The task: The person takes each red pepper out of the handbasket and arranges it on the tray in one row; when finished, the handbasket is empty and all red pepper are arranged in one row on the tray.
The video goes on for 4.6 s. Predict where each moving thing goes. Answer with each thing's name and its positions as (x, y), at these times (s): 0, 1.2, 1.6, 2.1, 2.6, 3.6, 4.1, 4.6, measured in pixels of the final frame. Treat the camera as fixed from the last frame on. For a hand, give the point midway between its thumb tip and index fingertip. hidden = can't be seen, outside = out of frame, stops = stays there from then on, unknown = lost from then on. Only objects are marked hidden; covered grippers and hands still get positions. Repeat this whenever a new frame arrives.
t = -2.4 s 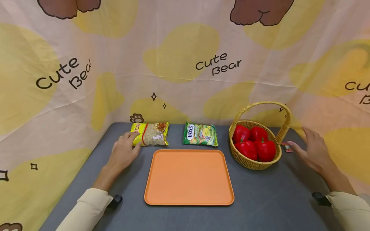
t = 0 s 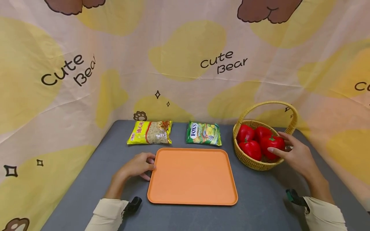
red bell pepper: (273, 147) (239, 147) (220, 153) (201, 158) (188, 159) (170, 155) (166, 154) (165, 154)
right hand: (274, 141) (240, 147) (222, 153) (202, 159) (189, 159) (170, 154) (166, 152) (165, 152)

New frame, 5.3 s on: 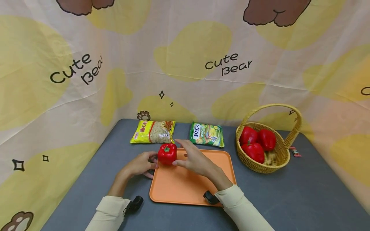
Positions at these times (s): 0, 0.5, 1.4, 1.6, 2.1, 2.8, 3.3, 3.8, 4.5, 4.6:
red bell pepper: (254, 153) (254, 153) (254, 153) (254, 153) (254, 153) (254, 152) (255, 152) (256, 150) (250, 142) (248, 143)
right hand: (171, 151) (190, 151) (242, 141) (249, 140) (255, 142) (255, 146) (256, 147) (257, 143) (250, 140) (248, 141)

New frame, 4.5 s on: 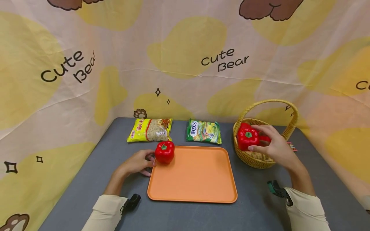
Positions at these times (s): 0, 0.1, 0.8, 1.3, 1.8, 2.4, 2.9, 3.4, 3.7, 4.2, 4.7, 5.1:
red bell pepper: (248, 139) (246, 139) (220, 145) (205, 150) (195, 152) (187, 152) stops
right hand: (248, 136) (245, 137) (220, 144) (205, 149) (194, 151) (186, 152) (184, 151) (183, 151) (183, 151) (187, 150) (206, 150) (227, 148)

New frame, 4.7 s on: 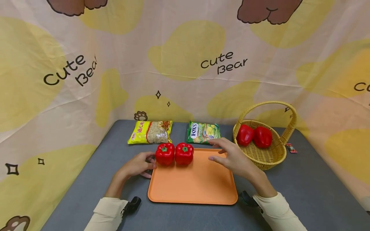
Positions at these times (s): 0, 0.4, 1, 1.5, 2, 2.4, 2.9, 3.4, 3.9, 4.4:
red bell pepper: (245, 135) (245, 135) (245, 135) (245, 135) (245, 135) (245, 136) (245, 141) (246, 142) (247, 144) (249, 144)
right hand: (206, 151) (226, 149) (246, 131) (248, 123) (246, 126) (245, 129) (245, 135) (246, 138) (247, 139) (249, 137)

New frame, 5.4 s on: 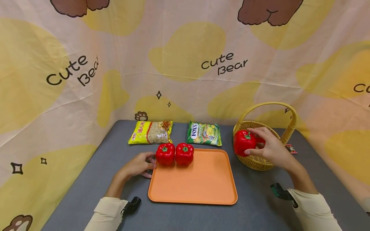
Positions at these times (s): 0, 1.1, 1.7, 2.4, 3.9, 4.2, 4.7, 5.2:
red bell pepper: (245, 142) (215, 155) (207, 156) (206, 156) stops
right hand: (244, 141) (214, 154) (206, 155) (205, 155) (208, 152) (219, 151) (243, 142) (254, 128)

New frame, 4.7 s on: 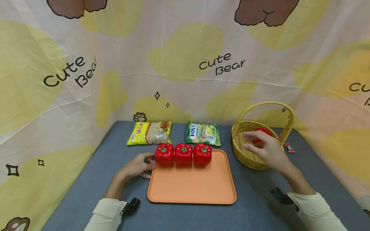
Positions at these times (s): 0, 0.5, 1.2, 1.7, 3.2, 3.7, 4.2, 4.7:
red bell pepper: (262, 133) (262, 133) (262, 139) (254, 141) (254, 141) (255, 140) (252, 140) (239, 144)
right hand: (241, 141) (252, 128) (252, 127) (249, 130) (250, 136) (255, 136) (253, 138) (240, 143)

